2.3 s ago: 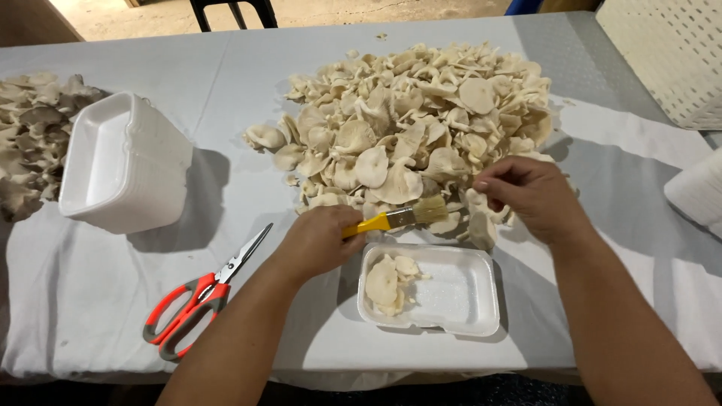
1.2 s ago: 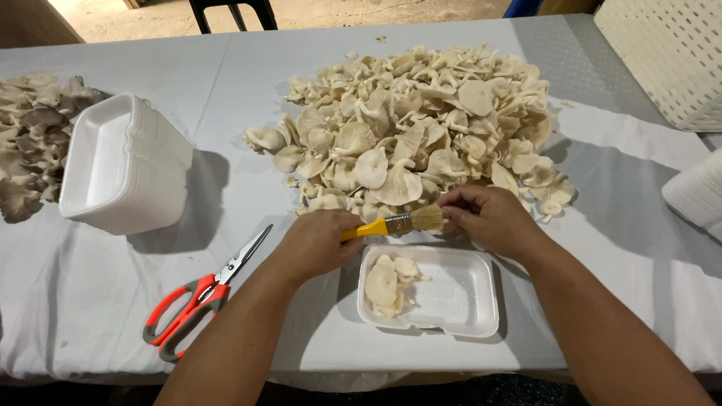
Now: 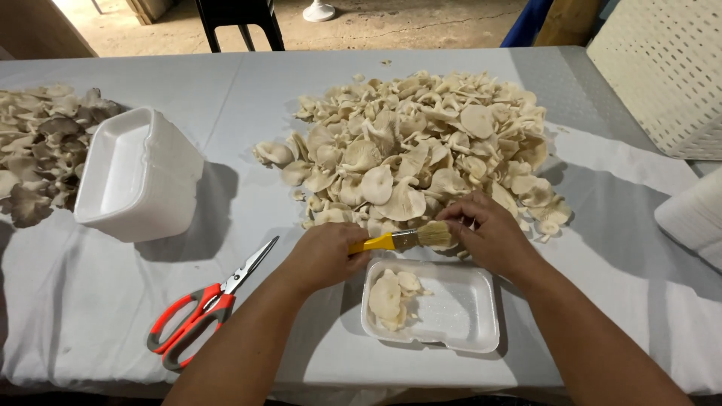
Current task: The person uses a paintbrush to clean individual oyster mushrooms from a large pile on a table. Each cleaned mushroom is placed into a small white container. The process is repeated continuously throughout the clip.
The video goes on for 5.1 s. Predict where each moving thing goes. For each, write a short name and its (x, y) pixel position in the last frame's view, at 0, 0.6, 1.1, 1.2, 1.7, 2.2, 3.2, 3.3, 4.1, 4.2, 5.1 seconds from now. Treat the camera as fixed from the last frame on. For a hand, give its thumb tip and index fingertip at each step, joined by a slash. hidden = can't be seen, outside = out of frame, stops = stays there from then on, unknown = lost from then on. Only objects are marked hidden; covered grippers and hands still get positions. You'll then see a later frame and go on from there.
yellow-handled paintbrush: (395, 240) (385, 235) (393, 241) (391, 239) (376, 224) (391, 234) (390, 235) (386, 233) stops
small round oyster mushroom: (449, 233) (448, 221) (447, 236) (444, 233) (443, 223) (445, 227) (446, 222) (446, 218) (444, 224) (448, 229) (409, 324)
left hand: (367, 255)/(370, 241) (357, 252)/(360, 238) (364, 256)/(368, 241) (362, 254)/(366, 240) (348, 244)/(349, 226) (363, 251)/(362, 239) (360, 251)/(363, 236) (358, 250)/(361, 235) (357, 249)/(360, 234) (356, 245)/(359, 232) (361, 243)/(356, 245)
right hand: (448, 225)/(443, 218) (457, 217)/(456, 211) (446, 226)/(442, 219) (444, 226)/(442, 219) (449, 221)/(449, 216) (447, 224)/(441, 217) (446, 223)/(443, 214) (452, 220)/(448, 211) (450, 226)/(450, 218) (454, 228)/(453, 218) (414, 330)/(421, 322)

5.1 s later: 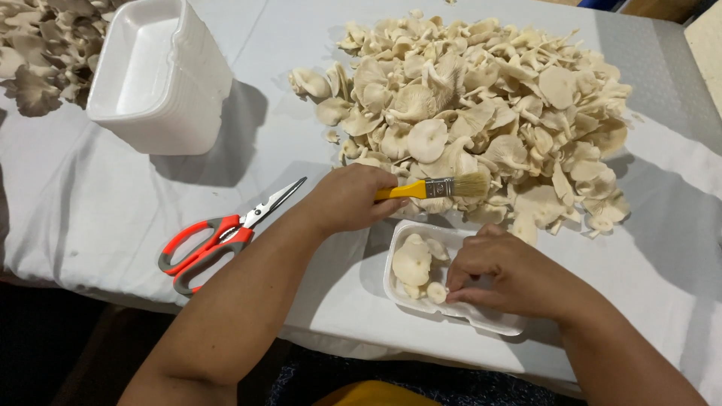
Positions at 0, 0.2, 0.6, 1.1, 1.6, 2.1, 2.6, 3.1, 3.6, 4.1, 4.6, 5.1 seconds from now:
yellow-handled paintbrush: (428, 188) (426, 188) (423, 190) (425, 187) (425, 192) (426, 191) (435, 199) (434, 202) (428, 198) (424, 197) (426, 188) (431, 197)
small thin-stemmed oyster mushroom: hidden hidden hidden (583, 224) (598, 217) (622, 204) (511, 200) (491, 209) (487, 207) (491, 206) (495, 189) (490, 203)
left hand: (402, 200)/(394, 201) (401, 200)/(393, 200) (397, 202)/(390, 200) (403, 200)/(385, 199) (406, 204)/(387, 207) (408, 204)/(397, 202) (412, 210)/(396, 209) (412, 212)/(399, 208) (402, 209)/(394, 204) (394, 209)/(390, 201) (402, 199)/(398, 199) (401, 207)/(388, 208)
right hand: (446, 302)/(456, 295) (444, 303)/(452, 296) (448, 302)/(447, 283) (584, 221)/(624, 238) (591, 231)/(604, 234) (626, 214)/(626, 218) (527, 207)/(520, 204) (496, 213)/(502, 210) (503, 215)/(509, 208) (508, 214)/(514, 211) (508, 206)/(507, 203) (501, 209)/(500, 204)

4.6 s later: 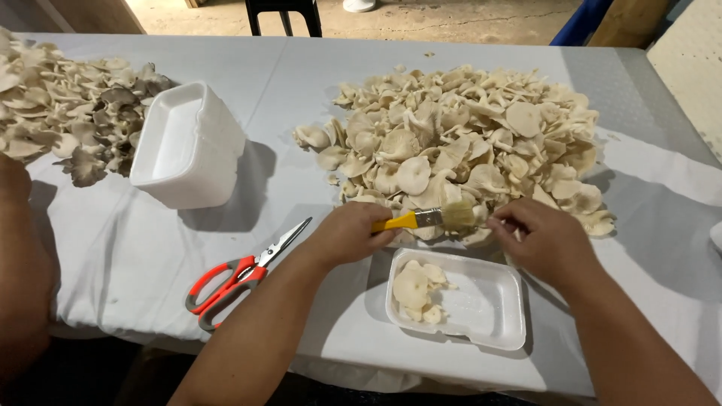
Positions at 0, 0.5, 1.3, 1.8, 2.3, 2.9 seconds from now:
small thin-stemmed oyster mushroom: (481, 214) (477, 227) (478, 226) (478, 224) (485, 220) (478, 230)
left hand: (396, 230)/(393, 230) (397, 237)/(385, 240) (392, 238)/(384, 239) (393, 236)/(399, 223) (379, 230)/(376, 235) (393, 241)/(398, 232)
right hand: (491, 228)/(492, 225) (485, 231)/(486, 227) (485, 245)/(483, 234) (486, 241)/(493, 232) (499, 231)/(496, 228) (487, 238)/(482, 235)

